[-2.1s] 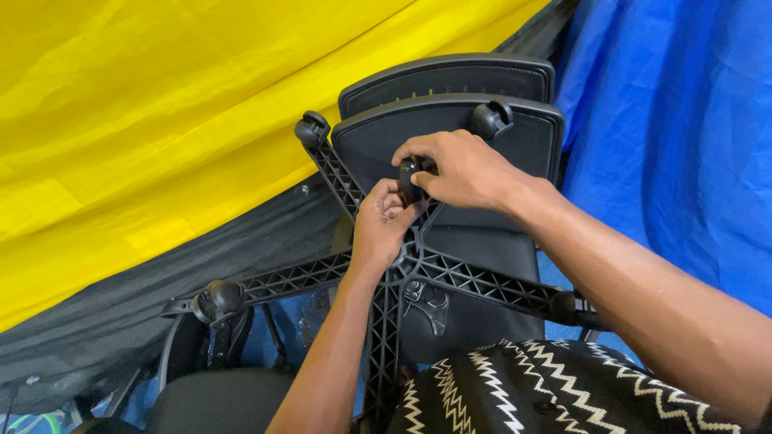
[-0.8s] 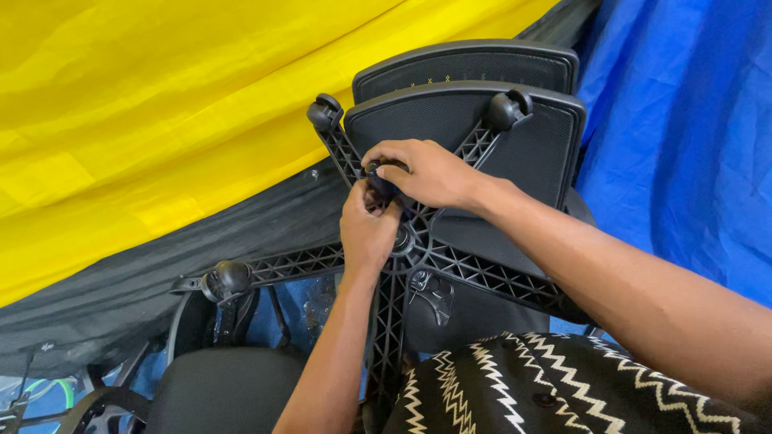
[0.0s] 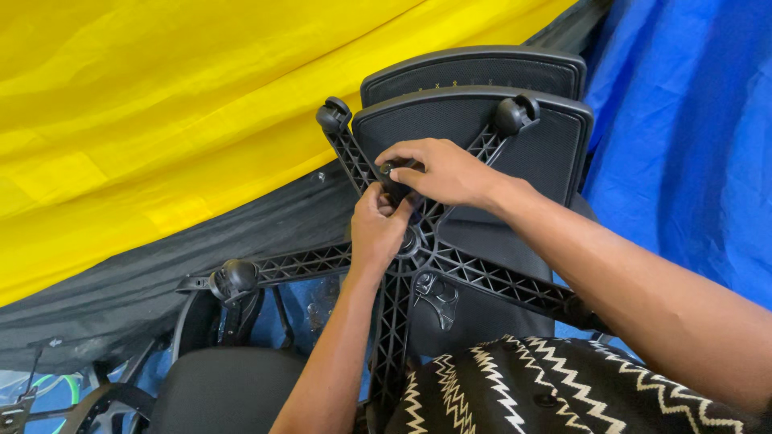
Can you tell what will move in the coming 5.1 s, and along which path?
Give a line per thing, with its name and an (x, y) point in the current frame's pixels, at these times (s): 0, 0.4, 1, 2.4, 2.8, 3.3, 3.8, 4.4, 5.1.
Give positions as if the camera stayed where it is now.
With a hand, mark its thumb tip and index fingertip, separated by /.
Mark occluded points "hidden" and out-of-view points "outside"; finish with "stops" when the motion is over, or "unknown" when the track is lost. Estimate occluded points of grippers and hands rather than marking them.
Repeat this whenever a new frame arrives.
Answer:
black-handled screwdriver: (396, 183) (403, 179) (401, 175) (404, 192) stops
left hand: (415, 194)/(401, 189) (418, 191)/(411, 193) (416, 193)/(407, 191) (423, 204)/(404, 191) (413, 202)/(405, 187) (419, 202)/(410, 184) (421, 199)/(415, 182) (419, 205)/(409, 189) (417, 201)/(408, 185)
right hand: (394, 177)/(380, 163) (401, 170)/(389, 158) (403, 164)/(390, 148) (393, 185)/(432, 170) (399, 184)/(401, 171) (410, 186)/(397, 176) (412, 191)/(398, 171) (411, 198)/(395, 172) (414, 189)/(397, 172)

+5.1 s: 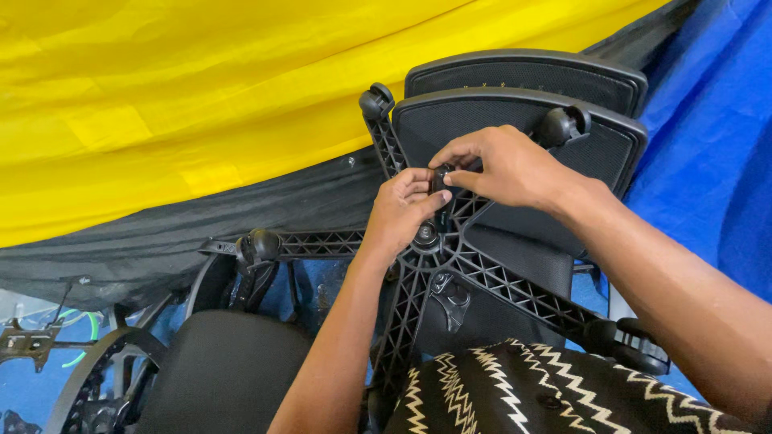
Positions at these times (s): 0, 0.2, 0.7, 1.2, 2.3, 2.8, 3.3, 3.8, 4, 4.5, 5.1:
left hand: (448, 196)/(441, 179) (457, 201)/(442, 176) (444, 193)/(437, 180) (440, 195)/(443, 181) (449, 202)/(440, 184) (446, 201)/(430, 189) (457, 197)/(432, 171) (453, 206)/(441, 183) (449, 201)/(435, 177) (457, 207)/(435, 188) (462, 211)/(444, 189)
right hand: (450, 182)/(435, 164) (443, 181)/(449, 169) (441, 177)/(444, 162) (439, 184)/(445, 166) (440, 179)/(432, 156) (439, 184)/(456, 173) (429, 179)/(462, 169) (430, 181)/(447, 168) (436, 182)/(450, 171) (427, 181)/(469, 174) (436, 181)/(472, 182)

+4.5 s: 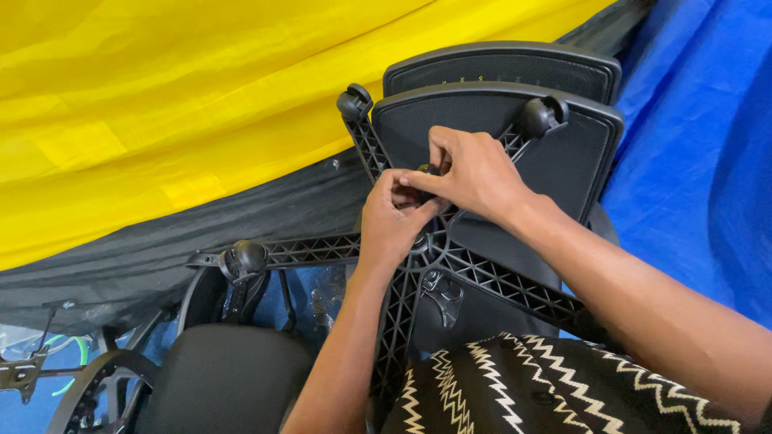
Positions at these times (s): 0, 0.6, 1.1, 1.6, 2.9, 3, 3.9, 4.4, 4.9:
black-handled screwdriver: (426, 190) (433, 194) (433, 192) (431, 194) (436, 170) (428, 178) (407, 215) (410, 221) (396, 231)
left hand: (441, 203)/(418, 185) (446, 207)/(428, 186) (443, 215)/(426, 186) (450, 221)/(430, 190) (434, 217)/(428, 199) (430, 223)/(422, 202) (423, 241)/(415, 222) (423, 246)/(409, 216) (401, 248)/(386, 208)
right hand: (408, 179)/(450, 170) (417, 179)/(453, 177) (421, 190)/(445, 176) (430, 187)/(453, 172) (438, 158)/(434, 138) (429, 161)/(424, 137) (402, 208)/(393, 184) (400, 224)/(382, 209) (395, 243)/(373, 223)

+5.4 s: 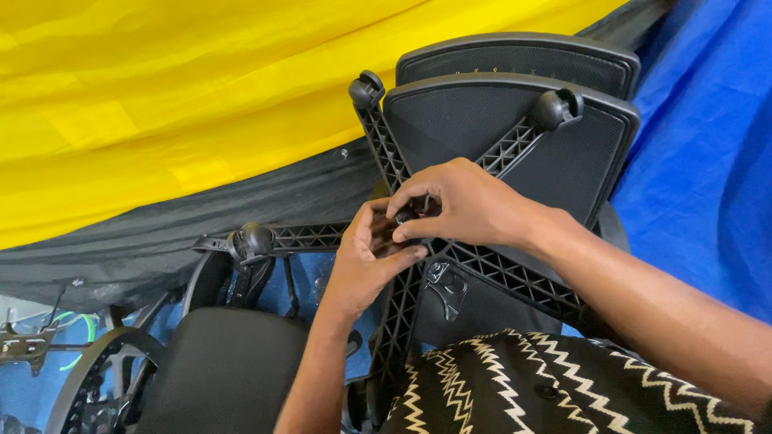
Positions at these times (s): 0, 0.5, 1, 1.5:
black-handled screwdriver: (407, 223) (409, 221) (407, 224) (420, 173)
left hand: (419, 253)/(402, 208) (418, 243)/(400, 211) (414, 247)/(391, 208) (424, 222)/(408, 198)
right hand: (401, 237)/(394, 212) (416, 238)/(398, 214) (409, 248)/(392, 206) (424, 166)/(419, 139)

